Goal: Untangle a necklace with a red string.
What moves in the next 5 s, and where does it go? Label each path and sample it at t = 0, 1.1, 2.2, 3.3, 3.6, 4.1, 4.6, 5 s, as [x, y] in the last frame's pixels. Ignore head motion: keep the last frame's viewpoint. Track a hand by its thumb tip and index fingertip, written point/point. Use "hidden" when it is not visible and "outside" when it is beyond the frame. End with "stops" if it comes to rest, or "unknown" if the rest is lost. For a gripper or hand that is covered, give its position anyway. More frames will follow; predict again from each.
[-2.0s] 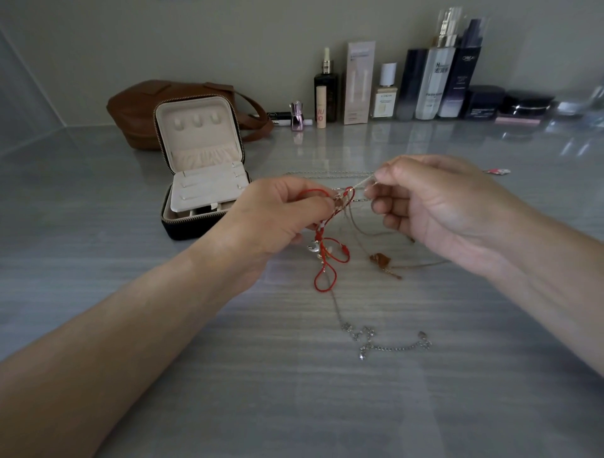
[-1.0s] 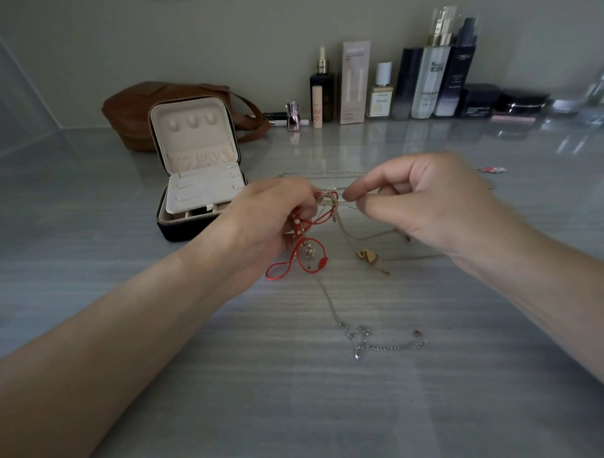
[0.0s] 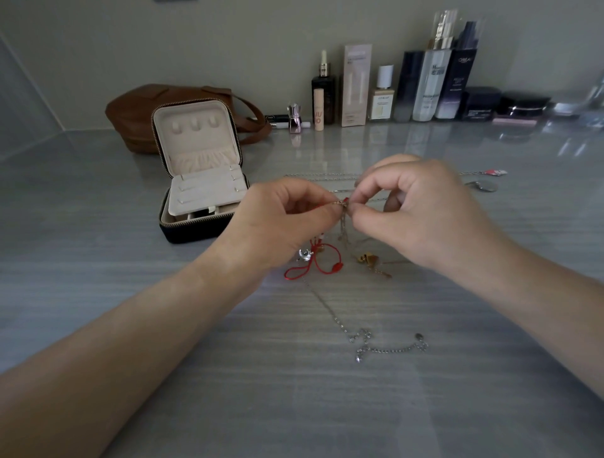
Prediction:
tangled red string and gold necklace: [323, 244] [312, 237] [315, 224] [328, 231] stops
left hand: [344, 209]/[344, 209] [338, 197]/[342, 199] [319, 180]/[328, 189] [331, 199]/[339, 197] [329, 196]/[335, 194] [329, 195]/[335, 195] [332, 198]/[333, 192] [331, 194]/[338, 199]
right hand: [340, 212]/[343, 214] [348, 182]/[349, 187] [350, 194]/[352, 200] [339, 201]/[338, 198] [349, 197]/[349, 200] [343, 202]/[339, 196] [354, 195]/[355, 194] [347, 193]/[351, 199]

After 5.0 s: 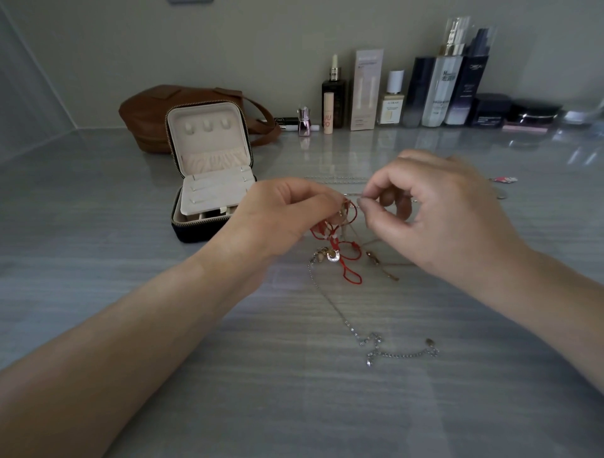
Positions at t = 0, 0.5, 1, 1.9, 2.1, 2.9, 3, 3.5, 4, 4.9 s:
left hand: [343, 197]/[350, 203] [346, 199]/[346, 213] [330, 193]/[331, 187] [322, 189]/[328, 188] [320, 191]/[329, 188] [327, 203]/[333, 190] [325, 202]/[333, 187] [336, 208]/[342, 194] [340, 212]/[345, 197] [342, 218]/[350, 212]
right hand: [360, 197]/[362, 203] [349, 202]/[349, 209] [340, 267]/[352, 240] [343, 253]/[341, 246] [342, 247]/[334, 241] [416, 168]/[417, 183] [409, 164]/[416, 187] [355, 272]/[389, 271] [343, 224]/[346, 226] [365, 205]/[368, 214]

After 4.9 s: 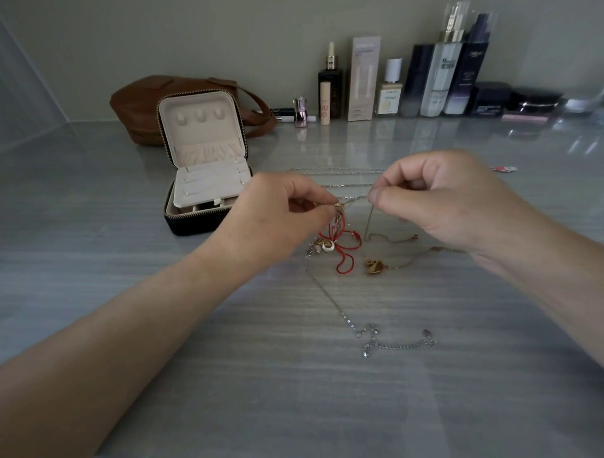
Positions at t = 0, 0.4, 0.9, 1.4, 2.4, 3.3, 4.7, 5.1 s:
tangled red string and gold necklace: [337, 234] [338, 231] [339, 232] [343, 238] [346, 236] [339, 225] [354, 232] [353, 241]
thin silver chain necklace: [347, 319] [347, 319] [347, 319] [347, 319] [347, 319] [347, 319] [344, 305] [351, 288]
left hand: [338, 208]/[346, 202] [338, 204]/[339, 199] [343, 205]/[344, 201] [343, 205]/[348, 211] [342, 202]/[347, 205] [322, 176]/[326, 181] [322, 228]/[313, 240] [324, 179]/[329, 189]
right hand: [361, 195]/[365, 204] [370, 195]/[371, 204] [357, 200]/[365, 198] [333, 223]/[343, 217] [343, 195]/[347, 207] [367, 180]/[367, 196] [373, 180]/[372, 194] [325, 218]/[333, 212]

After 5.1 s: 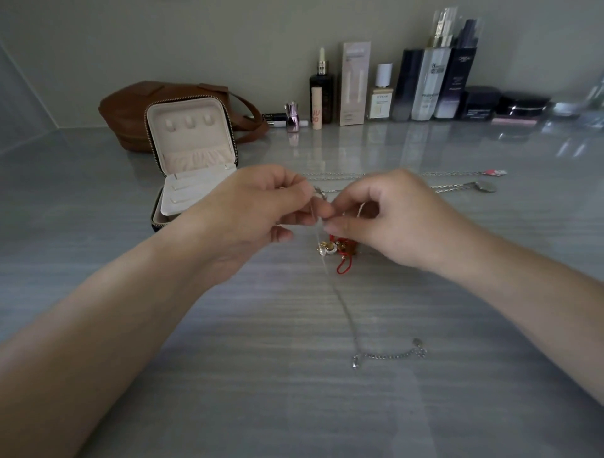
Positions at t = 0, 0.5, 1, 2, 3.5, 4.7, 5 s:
tangled red string and gold necklace: [343, 248] [345, 241] [366, 219] [360, 230] [364, 233] [358, 243] [357, 245]
thin silver chain necklace: [340, 297] [311, 281] [315, 293] [281, 315] stops
left hand: [312, 185]/[317, 196] [291, 132]/[285, 143] [290, 223]/[286, 235] [352, 215]/[361, 227] [342, 208]/[344, 219] [346, 202]/[346, 214] [348, 206]/[350, 220]
right hand: [315, 224]/[322, 219] [329, 208]/[335, 212] [354, 178]/[354, 174] [347, 186]/[352, 201] [362, 199]/[366, 216] [354, 218]/[354, 224] [351, 209]/[349, 218]

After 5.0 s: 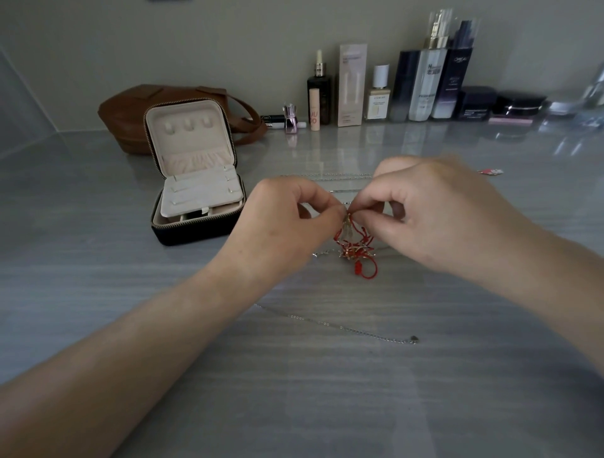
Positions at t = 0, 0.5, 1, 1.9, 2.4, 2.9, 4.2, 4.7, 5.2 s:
tangled red string and gold necklace: [355, 245] [356, 246] [353, 247] [357, 242] [358, 226] [352, 239] [357, 230] [360, 229] [354, 220]
left hand: [346, 206]/[347, 220] [344, 209]/[346, 220] [342, 207]/[344, 216] [333, 211]/[335, 214] [314, 194]/[315, 193] [340, 208]/[340, 209] [341, 187]/[341, 188] [341, 177]/[347, 179] [345, 176]/[338, 182]
right hand: [349, 209]/[347, 218] [354, 210]/[354, 216] [345, 212]/[339, 215] [351, 214]/[349, 217] [381, 211]/[383, 216] [349, 211]/[344, 211] [360, 207]/[360, 201] [357, 203]/[359, 196] [363, 199]/[367, 199]

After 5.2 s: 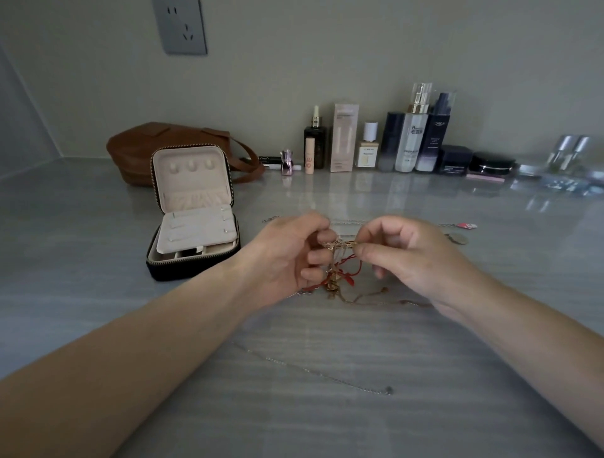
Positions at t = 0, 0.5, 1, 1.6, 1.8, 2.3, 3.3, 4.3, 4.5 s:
tangled red string and gold necklace: [339, 267] [340, 273] [340, 267] [348, 269] [348, 271] [348, 275] [348, 283] [345, 276] [343, 280]
left hand: [333, 226]/[325, 233] [340, 228]/[340, 243] [341, 230]/[339, 240] [331, 225]/[331, 226] [353, 250]/[356, 244] [353, 252]/[349, 253] [347, 267]/[340, 270] [339, 250]/[341, 255] [341, 252]/[343, 259]
right hand: [348, 248]/[351, 249] [333, 240]/[334, 247] [348, 229]/[351, 238] [354, 225]/[351, 238] [351, 227]/[350, 245] [341, 237]/[344, 243] [343, 250]/[342, 252] [346, 247]/[349, 252] [342, 258]/[337, 254]

